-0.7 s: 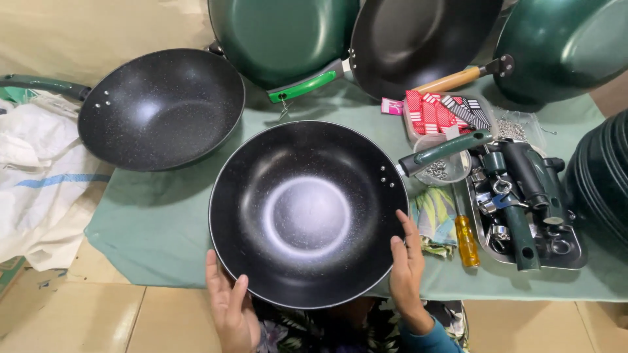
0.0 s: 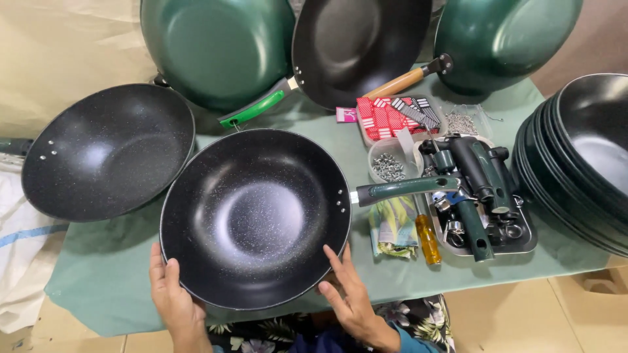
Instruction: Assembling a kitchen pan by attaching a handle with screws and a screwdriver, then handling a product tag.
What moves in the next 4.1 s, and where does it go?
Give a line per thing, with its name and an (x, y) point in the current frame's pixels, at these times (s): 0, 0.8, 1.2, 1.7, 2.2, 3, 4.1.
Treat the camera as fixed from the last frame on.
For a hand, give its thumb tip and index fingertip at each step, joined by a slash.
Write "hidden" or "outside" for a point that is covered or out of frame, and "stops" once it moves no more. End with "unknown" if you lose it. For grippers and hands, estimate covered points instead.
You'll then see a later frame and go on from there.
red and white product tag: hidden hidden hidden (426, 135) (426, 131) (429, 134) (401, 198)
small metal tag chain: hidden hidden hidden hidden hidden (463, 104) (433, 188)
left hand: (172, 261)/(155, 245) (351, 170)/(360, 163) (387, 135)/(388, 131) (413, 118)/(415, 119) (426, 100)/(424, 98) (431, 106)/(431, 105) (399, 174)/(412, 170)
right hand: (323, 283)/(327, 247) (446, 197)/(432, 183) (416, 134)/(412, 126) (426, 117)/(423, 117) (445, 137)/(441, 133) (469, 100)/(472, 105) (449, 180)/(446, 187)

